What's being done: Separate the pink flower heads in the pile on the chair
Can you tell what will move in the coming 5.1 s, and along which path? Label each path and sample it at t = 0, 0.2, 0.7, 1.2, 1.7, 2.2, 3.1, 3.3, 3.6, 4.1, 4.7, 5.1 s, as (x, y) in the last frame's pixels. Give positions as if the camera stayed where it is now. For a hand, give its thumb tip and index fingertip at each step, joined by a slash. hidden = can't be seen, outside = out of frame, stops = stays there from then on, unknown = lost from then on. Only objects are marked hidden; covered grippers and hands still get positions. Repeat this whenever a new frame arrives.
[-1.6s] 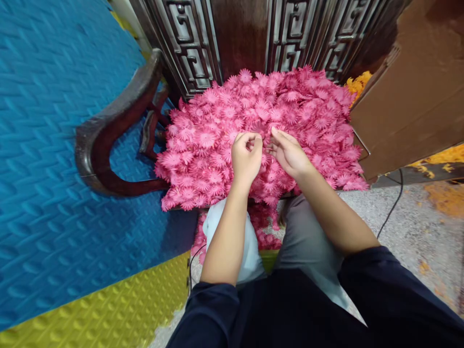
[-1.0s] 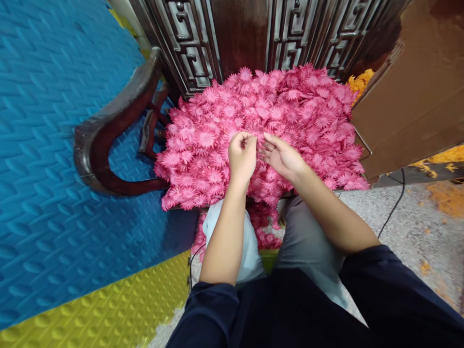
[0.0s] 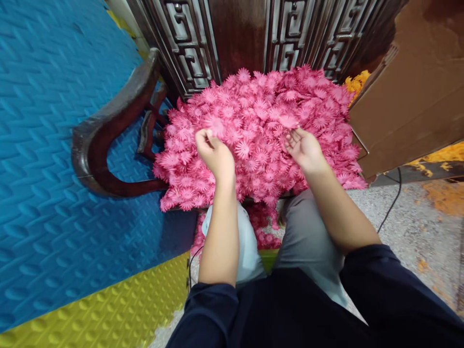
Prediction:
pink flower head: (289, 123) (271, 129) (259, 135) (257, 131) (256, 132) (263, 125) (262, 136) (262, 136) (263, 136) (262, 138) (273, 126) (259, 134)
pink flower head: hidden hidden hidden hidden (253, 130) (200, 136) (213, 141) (213, 141) (213, 141) (213, 141) hidden hidden
left hand: (243, 125)/(242, 133) (222, 128)/(221, 127) (264, 137)/(261, 135) (261, 136)/(261, 139) (253, 136)/(254, 142) (207, 130)/(199, 126) (259, 137)/(261, 141) (259, 135)/(260, 142) (259, 136)/(262, 140) (250, 136)/(253, 142) (193, 133)/(192, 128) (264, 136)/(260, 139)
right hand: (293, 129)/(294, 130) (280, 131)/(280, 129) (267, 137)/(266, 136) (267, 137)/(266, 137) (264, 139)/(262, 140) (272, 132)/(275, 132) (264, 141)/(263, 141) (264, 140)/(263, 140) (265, 138)/(264, 138) (264, 134)/(266, 140) (281, 126)/(281, 131) (265, 137)/(267, 138)

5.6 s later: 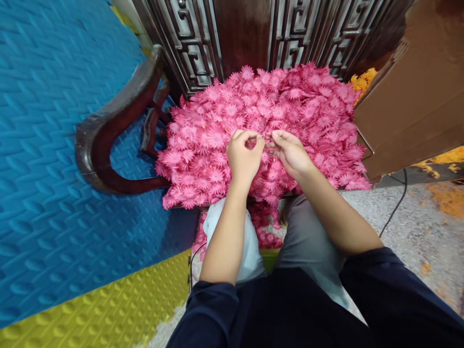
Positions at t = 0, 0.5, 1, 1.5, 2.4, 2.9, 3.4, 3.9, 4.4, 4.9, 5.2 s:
pink flower head: (266, 135) (263, 129) (263, 130) (264, 128) (258, 135) (262, 136) (257, 140) (262, 142) (272, 131) (268, 134) (267, 136)
left hand: (258, 138)/(262, 141) (261, 137)/(264, 139) (261, 137)/(263, 139) (266, 135)/(266, 134) (250, 127)/(249, 137) (252, 132)/(252, 136) (245, 133)/(245, 138) (251, 138)/(253, 141) (274, 135)/(268, 129) (263, 138)/(266, 138) (258, 141)/(260, 141)
right hand: (269, 132)/(272, 137) (268, 132)/(272, 137) (267, 133)/(270, 137) (271, 132)/(271, 135) (265, 132)/(264, 139) (267, 132)/(269, 139) (260, 142)/(265, 145) (265, 141)/(270, 144) (279, 127)/(281, 135) (273, 131)/(273, 136) (270, 133)/(272, 138)

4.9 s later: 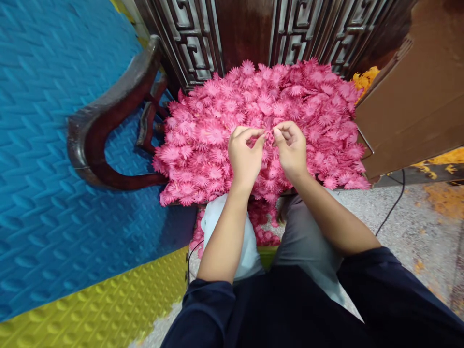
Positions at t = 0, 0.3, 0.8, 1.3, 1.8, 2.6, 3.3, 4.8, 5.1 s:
pink flower head: (269, 131) (267, 133) (299, 115) (260, 128) (264, 132) (266, 134) (266, 134) (278, 143) (268, 139)
left hand: (264, 135)/(266, 135) (258, 138)/(261, 138) (210, 123)/(215, 126) (265, 129)/(259, 128) (265, 132)/(266, 133) (260, 136)/(260, 138) (265, 136)/(264, 134) (272, 148)/(276, 153) (259, 141)/(263, 144)
right hand: (274, 128)/(274, 133) (271, 130)/(273, 135) (304, 118)/(302, 125) (269, 132)/(269, 133) (268, 133)/(269, 136) (270, 128)/(271, 134) (270, 129)/(268, 136) (282, 128)/(283, 142) (270, 124)/(271, 140)

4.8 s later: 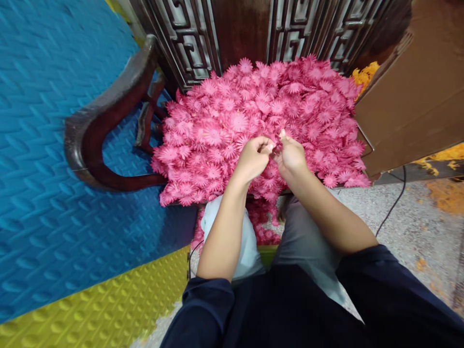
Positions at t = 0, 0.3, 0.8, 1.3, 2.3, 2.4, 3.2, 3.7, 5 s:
pink flower head: (276, 142) (266, 138) (259, 135) (266, 140) (274, 131) (275, 132) (276, 128) (275, 129) hidden
pink flower head: hidden hidden hidden hidden hidden hidden hidden (273, 131) (278, 148)
left hand: (270, 147)/(274, 152) (256, 140)/(261, 143) (255, 143)/(257, 144) (258, 141)/(261, 143) (270, 135)/(269, 139) (270, 135)/(271, 139) (275, 135)/(272, 118) (274, 134)/(269, 127) (272, 139)/(270, 147)
right hand: (280, 126)/(281, 141) (268, 123)/(268, 139) (259, 137)/(262, 141) (269, 135)/(271, 139) (274, 123)/(276, 127) stops

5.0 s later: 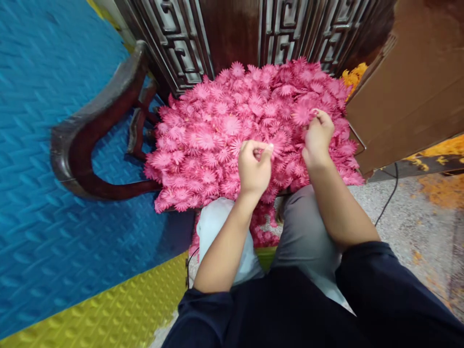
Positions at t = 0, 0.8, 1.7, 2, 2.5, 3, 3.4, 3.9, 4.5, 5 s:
left hand: (266, 141)/(264, 149) (252, 135)/(253, 142) (261, 138)/(258, 140) (250, 136)/(253, 139) (254, 139)/(255, 139) (257, 138)/(257, 139) (255, 137)/(258, 139) (249, 137)/(252, 142) (232, 139)/(237, 143) (213, 128)/(218, 135)

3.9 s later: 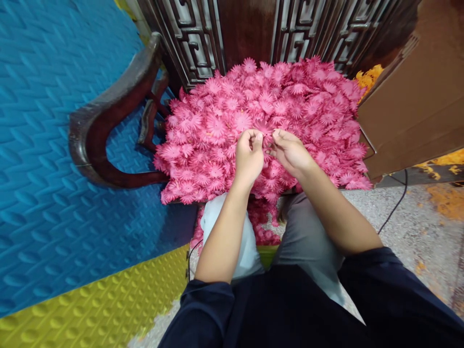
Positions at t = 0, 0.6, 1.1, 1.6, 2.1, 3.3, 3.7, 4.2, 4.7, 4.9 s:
pink flower head: (267, 137) (261, 135) (273, 132) (268, 131) (263, 129) (262, 137) (260, 138) (261, 134) (268, 136) (266, 135)
left hand: (259, 134)/(262, 140) (243, 135)/(247, 139) (224, 123)/(228, 130) (237, 127)/(242, 131) (259, 132)/(260, 136) (263, 134)/(257, 132) (254, 133)/(249, 129) (263, 132)/(257, 129) (270, 133)/(268, 135) (267, 133)/(266, 136)
right hand: (267, 131)/(275, 138) (271, 131)/(271, 140) (280, 132)/(281, 134) (272, 134)/(274, 130) (266, 131)/(265, 135) (265, 136)/(267, 139) (264, 137)/(266, 138) (267, 133)/(267, 139) (265, 133)/(263, 139) (265, 132)/(262, 139)

